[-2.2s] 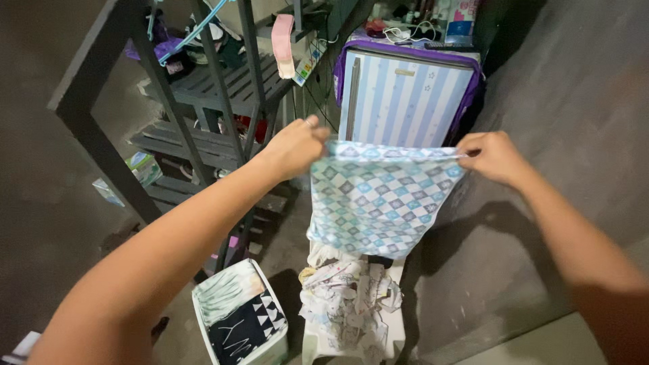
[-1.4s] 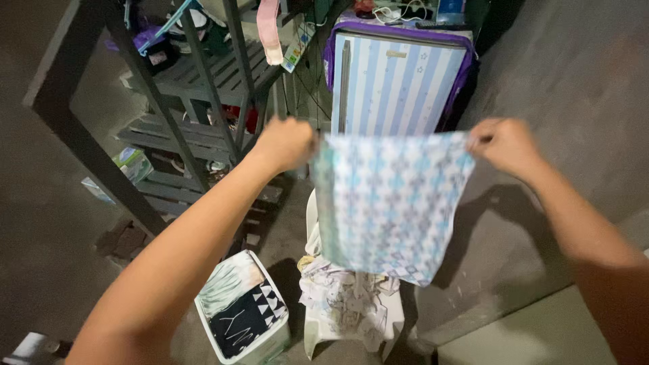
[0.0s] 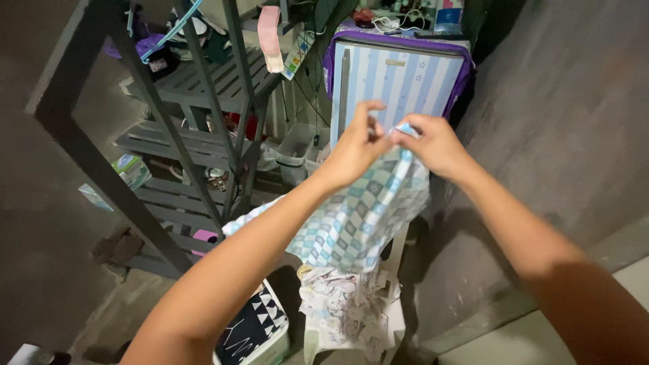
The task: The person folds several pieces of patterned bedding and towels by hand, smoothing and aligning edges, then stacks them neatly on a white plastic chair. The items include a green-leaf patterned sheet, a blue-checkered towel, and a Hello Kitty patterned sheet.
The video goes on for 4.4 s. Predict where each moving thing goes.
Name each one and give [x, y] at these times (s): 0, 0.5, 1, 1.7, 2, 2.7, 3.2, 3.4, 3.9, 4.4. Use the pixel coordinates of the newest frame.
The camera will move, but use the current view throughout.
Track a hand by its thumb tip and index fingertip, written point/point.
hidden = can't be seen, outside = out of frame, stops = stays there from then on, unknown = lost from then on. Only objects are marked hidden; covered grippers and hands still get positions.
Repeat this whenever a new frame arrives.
blue checkered cloth: [360, 213] [435, 222] [407, 197] [376, 211] [389, 215] [373, 221] [384, 153] [367, 286] [362, 260] [353, 279]
left hand: [398, 143]/[385, 109] [343, 238]/[342, 227] [294, 166]/[292, 164] [391, 154]/[392, 159] [393, 181]/[386, 162] [349, 188]/[344, 177] [332, 182]/[332, 177] [327, 246]/[329, 242] [337, 239]/[334, 230] [328, 315]/[337, 305]
right hand: [392, 138]/[395, 135] [477, 105]/[475, 106] [516, 154]/[511, 155] [389, 176]/[397, 159] [395, 161]/[398, 155] [435, 190]/[435, 181] [437, 187]/[433, 180] [409, 249]/[411, 246] [403, 240]/[396, 232] [391, 320]/[381, 310]

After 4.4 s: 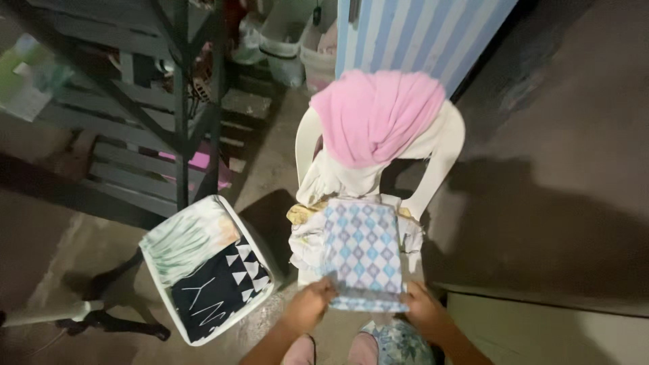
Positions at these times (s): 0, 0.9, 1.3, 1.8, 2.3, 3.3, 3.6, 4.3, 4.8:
blue checkered cloth: [362, 251] [367, 229] [376, 237] [370, 239] [366, 237] [361, 226] [361, 232] [376, 228] [388, 243]
left hand: [325, 302]/[338, 290] [344, 228]/[345, 235] [342, 244]/[340, 247] [337, 246]/[338, 250] [335, 245]/[335, 251] [361, 230]/[352, 209] [356, 237]/[342, 216] [360, 244]/[351, 242] [357, 238]/[360, 221]
right hand: [408, 305]/[397, 291] [396, 202]/[398, 203] [406, 236]/[406, 237] [394, 269]/[400, 267] [396, 264]/[399, 264] [359, 232]/[359, 211] [366, 236]/[376, 213] [360, 264]/[364, 233] [412, 226]/[411, 209]

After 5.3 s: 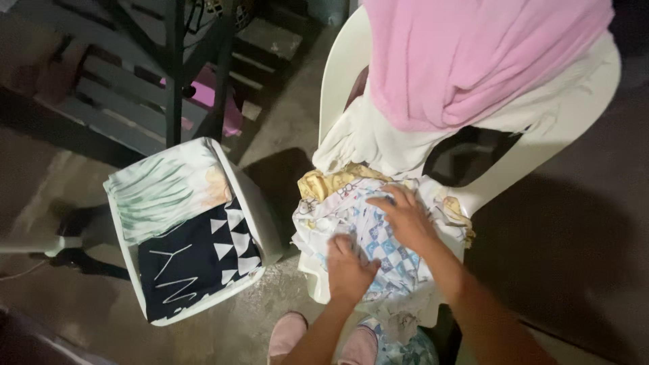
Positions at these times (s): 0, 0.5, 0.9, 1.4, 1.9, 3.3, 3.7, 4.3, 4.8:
blue checkered cloth: [383, 248] [378, 241] [377, 237] [375, 246] [386, 220] [179, 238] [176, 264] [185, 258] [195, 249]
left hand: [379, 263]/[351, 239] [384, 283]/[373, 271] [378, 278]/[369, 277] [354, 265]/[348, 263] [405, 237]/[413, 214] [157, 269]/[171, 231] [125, 300]/[124, 283] [207, 278]/[187, 240] [221, 287]/[194, 237]
right hand: [392, 219]/[372, 201] [376, 202]/[378, 194] [385, 210]/[369, 191] [360, 199]/[365, 182] [412, 233]/[429, 232] [261, 245]/[264, 247] [229, 253]/[232, 221] [197, 277]/[189, 234] [218, 278]/[206, 241]

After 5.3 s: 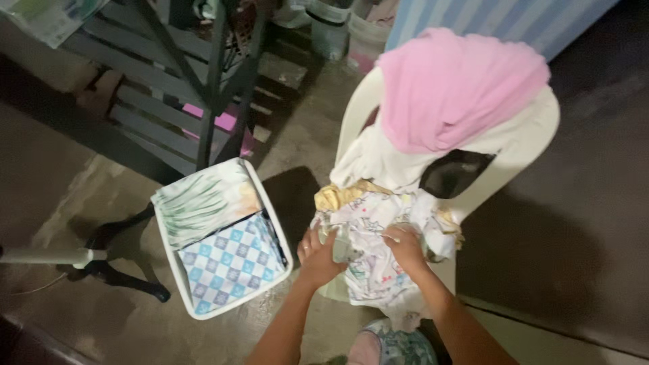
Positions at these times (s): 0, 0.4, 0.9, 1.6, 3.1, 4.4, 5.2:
white Hello Kitty cloth: [380, 243] [399, 239] [429, 251] [507, 157] [497, 345] [500, 236] [519, 231]
left hand: [348, 269]/[334, 228] [384, 293]/[368, 256] [431, 230]/[438, 204] outside [526, 191]/[557, 140] [410, 145]/[410, 132] [383, 181]/[379, 125]
right hand: [383, 237]/[383, 234] [402, 259]/[399, 259] [451, 219]/[443, 205] [478, 243]/[468, 244] [590, 182]/[567, 189] [616, 200]/[568, 190] [627, 197]/[588, 173]

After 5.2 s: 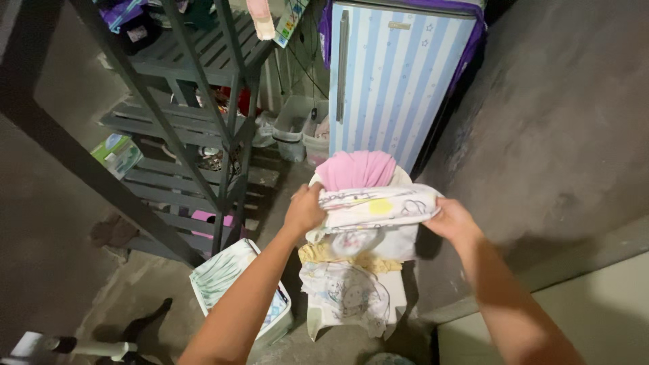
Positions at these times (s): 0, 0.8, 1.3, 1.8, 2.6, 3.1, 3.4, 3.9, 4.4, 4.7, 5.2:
white Hello Kitty cloth: [373, 213] [384, 227] [369, 228] [368, 211] [374, 214] [365, 208] [369, 218] [368, 215] [369, 219] [374, 218] [361, 252]
left hand: [327, 210]/[320, 187] [350, 217]/[352, 206] [309, 206]/[317, 204] [326, 189]/[322, 155] [321, 213]/[319, 200] [310, 183]/[320, 181] [318, 215]/[316, 211] [297, 171]/[321, 166] [319, 242]/[336, 244] [333, 216]/[326, 217] [317, 240]/[331, 221]
right hand: [429, 195]/[414, 189] [400, 213]/[387, 179] [433, 207]/[423, 204] [418, 208]/[417, 209] [427, 200]/[413, 197] [422, 207]/[423, 212] [428, 196]/[416, 185] [408, 241]/[390, 232] [409, 218]/[414, 208] [413, 222]/[415, 215] [427, 247]/[430, 235]

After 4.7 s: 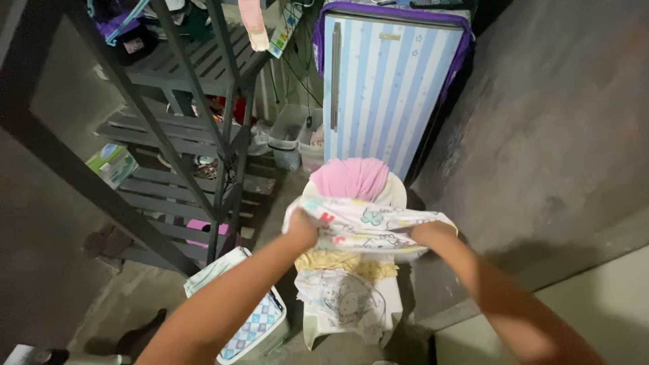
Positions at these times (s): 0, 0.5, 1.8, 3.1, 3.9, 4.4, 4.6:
white Hello Kitty cloth: [367, 225] [354, 259] [369, 195] [371, 210] [368, 208] [371, 195] [365, 215]
left hand: [326, 224]/[319, 225] [310, 248]/[324, 229] [327, 133]/[322, 139] [273, 153]/[288, 145] [285, 146]/[286, 141] [270, 233]/[273, 231] [268, 188]/[274, 184]
right hand: [405, 229]/[408, 222] [418, 253]/[421, 242] [466, 137]/[458, 137] [474, 173]/[471, 160] [493, 159]/[485, 158] [467, 234]/[461, 229] [463, 191]/[463, 192]

